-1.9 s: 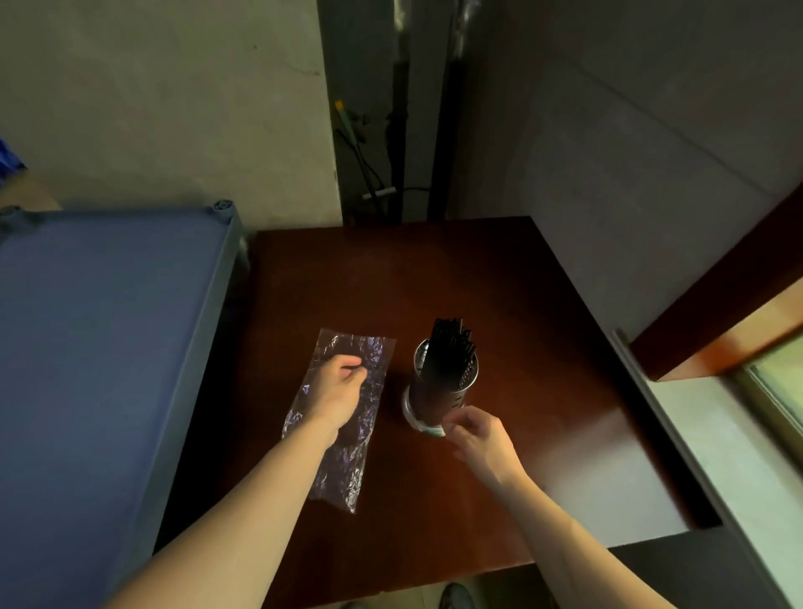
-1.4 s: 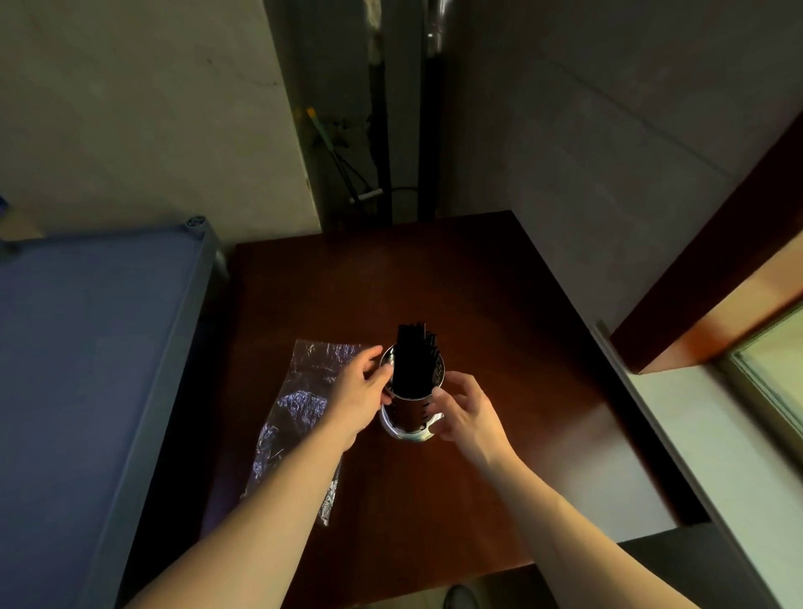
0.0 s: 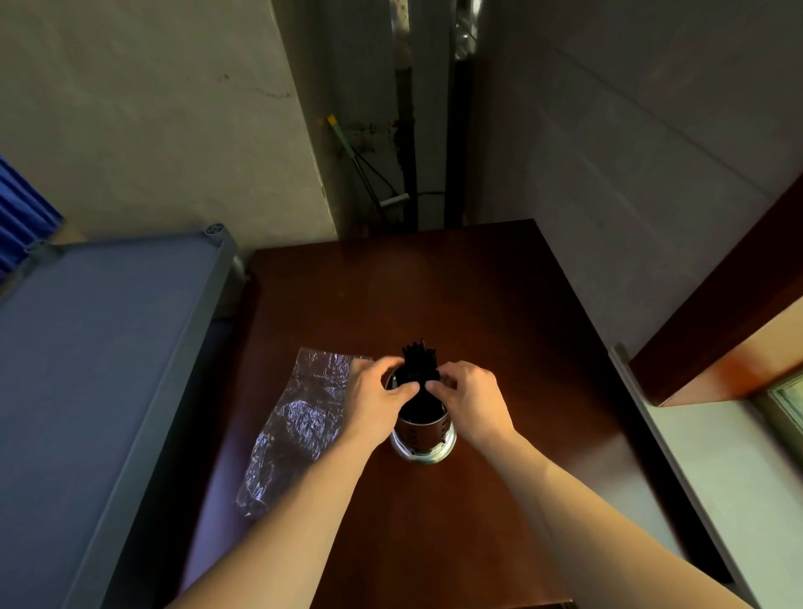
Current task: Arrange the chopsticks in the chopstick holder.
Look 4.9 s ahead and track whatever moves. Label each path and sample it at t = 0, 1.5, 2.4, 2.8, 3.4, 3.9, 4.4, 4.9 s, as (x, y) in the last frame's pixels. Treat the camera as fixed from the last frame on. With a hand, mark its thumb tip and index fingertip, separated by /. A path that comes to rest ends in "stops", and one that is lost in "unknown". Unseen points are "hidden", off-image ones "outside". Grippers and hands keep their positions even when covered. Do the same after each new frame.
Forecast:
small bunch of black chopsticks: hidden hidden hidden (449, 373) (395, 326) (430, 324) (473, 341) (461, 389)
left hand: (414, 383)/(399, 357) (408, 350)/(418, 348) (403, 383)/(413, 333) (440, 371)/(443, 338) (392, 300)/(402, 311) (408, 309)/(419, 310) (358, 335)/(362, 331) (388, 401)/(395, 360)
right hand: (431, 379)/(434, 373) (437, 371)/(431, 357) (441, 368)/(440, 364) (444, 342)/(440, 340) (473, 319)/(477, 307) (474, 316)/(461, 312) (506, 313)/(495, 323) (456, 378)/(456, 384)

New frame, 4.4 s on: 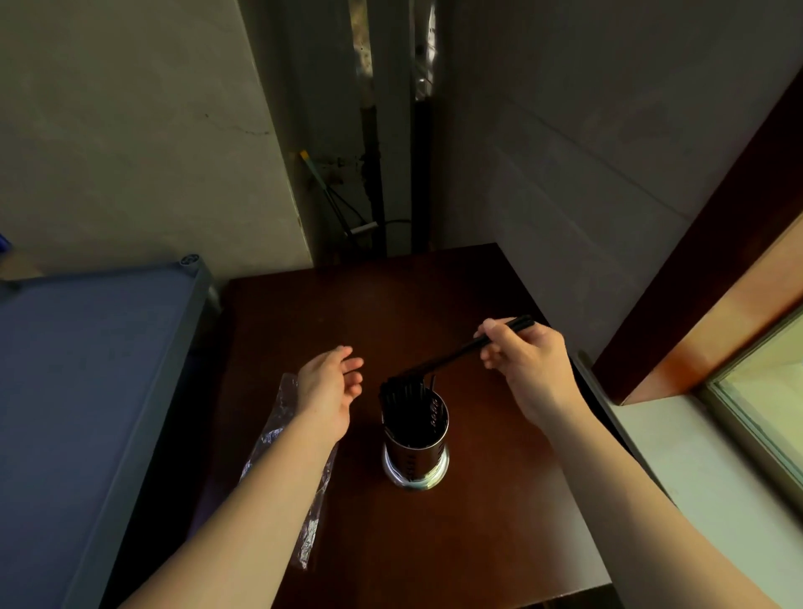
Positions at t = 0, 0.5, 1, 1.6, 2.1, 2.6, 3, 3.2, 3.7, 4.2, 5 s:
small bunch of black chopsticks: (459, 352) (449, 399) (442, 410) hidden hidden hidden hidden hidden hidden hidden hidden
small bunch of black chopsticks: hidden hidden hidden hidden (389, 400) (370, 376) (377, 324) (408, 340) (466, 362) (437, 406) (442, 401)
left hand: (348, 355)/(351, 351) (379, 416)/(383, 378) (395, 434)/(390, 384) (399, 395)/(393, 373) (390, 382)/(395, 377) (358, 333)/(370, 334) (296, 293)/(305, 285) (326, 317)/(332, 311) (363, 375)/(368, 370) (372, 410)/(374, 381) (395, 395)/(395, 388)
right hand: (487, 324)/(477, 334) (444, 388)/(444, 394) (433, 409)/(438, 407) (438, 393)/(454, 356) (445, 382)/(448, 367) (434, 378)/(429, 385) (378, 427)/(374, 415) (400, 364)/(401, 342) (472, 343)/(461, 355) (429, 399)/(427, 404) (427, 400)/(434, 396)

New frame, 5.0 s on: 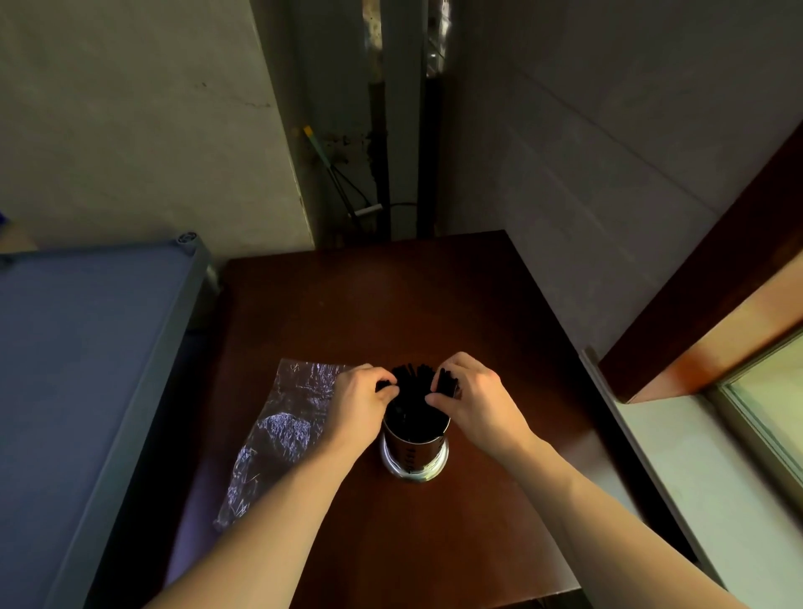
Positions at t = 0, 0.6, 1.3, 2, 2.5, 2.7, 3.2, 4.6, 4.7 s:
small bunch of black chopsticks: hidden (386, 389) (367, 329) (441, 336) (427, 384) (404, 397) (402, 400) hidden hidden
left hand: (394, 386)/(395, 379) (388, 372)/(390, 368) (307, 290)/(313, 281) (381, 368)/(384, 359) (357, 391)/(367, 379) (357, 392)/(371, 378) (376, 404)/(380, 364) (401, 379)/(412, 353) (400, 379)/(409, 349)
right hand: (427, 393)/(434, 390) (428, 399)/(436, 367) (437, 364)/(465, 320) (444, 333)/(443, 310) (414, 373)/(411, 373) (393, 387)/(395, 387) (396, 398)/(400, 387) (431, 386)/(423, 363) (435, 380)/(426, 354)

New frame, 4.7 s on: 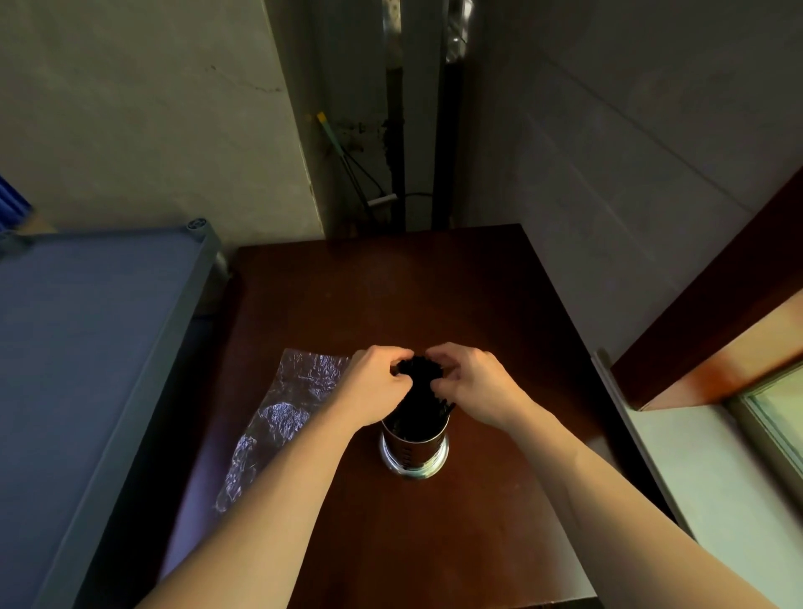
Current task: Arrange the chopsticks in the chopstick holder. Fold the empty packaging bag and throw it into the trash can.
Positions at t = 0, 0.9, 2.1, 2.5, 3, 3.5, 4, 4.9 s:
clear plastic packaging bag: (279, 431) (279, 431) (292, 437) (301, 438) (290, 431) (270, 397) (237, 356) (211, 304)
left hand: (399, 377)/(411, 346) (385, 379)/(389, 331) (223, 458)/(208, 459) (239, 469)/(242, 465) (228, 472)/(225, 468) (216, 452)/(220, 448) (188, 384)/(186, 380) (119, 194)/(128, 187)
right hand: (435, 380)/(427, 352) (416, 378)/(420, 348) (291, 467)/(326, 444) (312, 459)/(332, 454) (312, 450)/(314, 450) (307, 413)/(302, 413) (252, 399)/(268, 336) (223, 239)/(268, 199)

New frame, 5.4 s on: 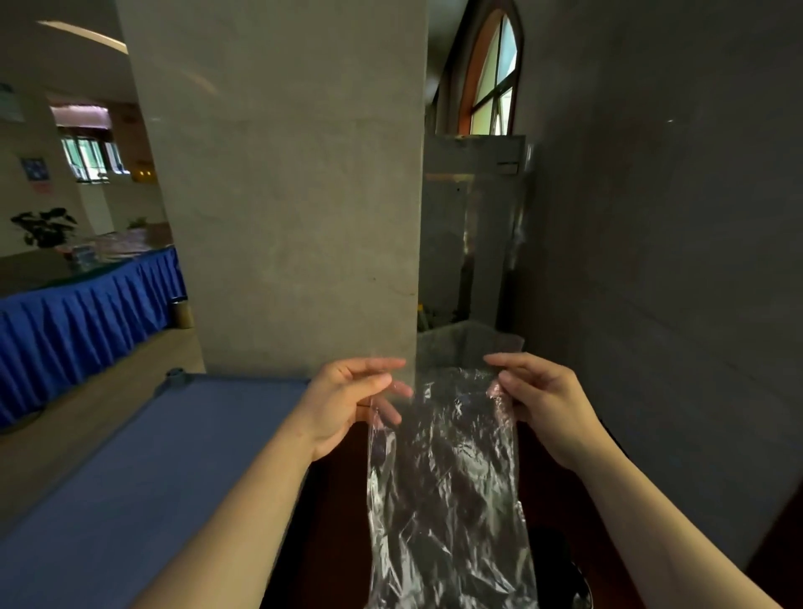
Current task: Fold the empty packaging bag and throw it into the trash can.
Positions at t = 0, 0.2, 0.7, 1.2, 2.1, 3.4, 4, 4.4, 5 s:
clear plastic packaging bag: (448, 477) (460, 496) (439, 451) (433, 439) (452, 449) (495, 405) (509, 433) (394, 527) outside
left hand: (389, 380)/(406, 366) (382, 382)/(400, 383) (408, 379)/(402, 361) (400, 378)/(422, 368) (387, 419)/(404, 417) (464, 416)/(456, 405) (440, 423)/(463, 425) (278, 553)/(319, 564) unknown
right hand: (500, 376)/(485, 363) (511, 384)/(496, 388) (489, 371)/(496, 340) (456, 424)/(446, 408) (477, 428)/(464, 411) (557, 377)/(527, 365) (558, 388)/(553, 427) (451, 451)/(440, 486) outside

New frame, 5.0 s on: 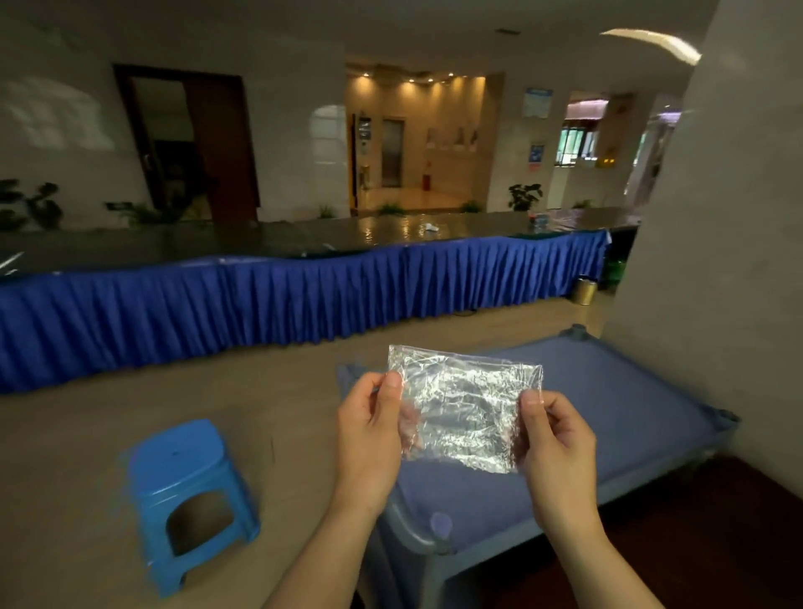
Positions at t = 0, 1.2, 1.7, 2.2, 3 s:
clear plastic packaging bag: (463, 409) (259, 423) (266, 506) (279, 561) outside
left hand: (393, 372)/(407, 401) (209, 408)/(212, 427) (222, 509)/(229, 518) (234, 571)/(239, 578) outside
right hand: (526, 393)/(521, 422) (306, 401)/(305, 423) (301, 472)/(299, 488) (308, 525)/(308, 538) (326, 599)/(332, 608)

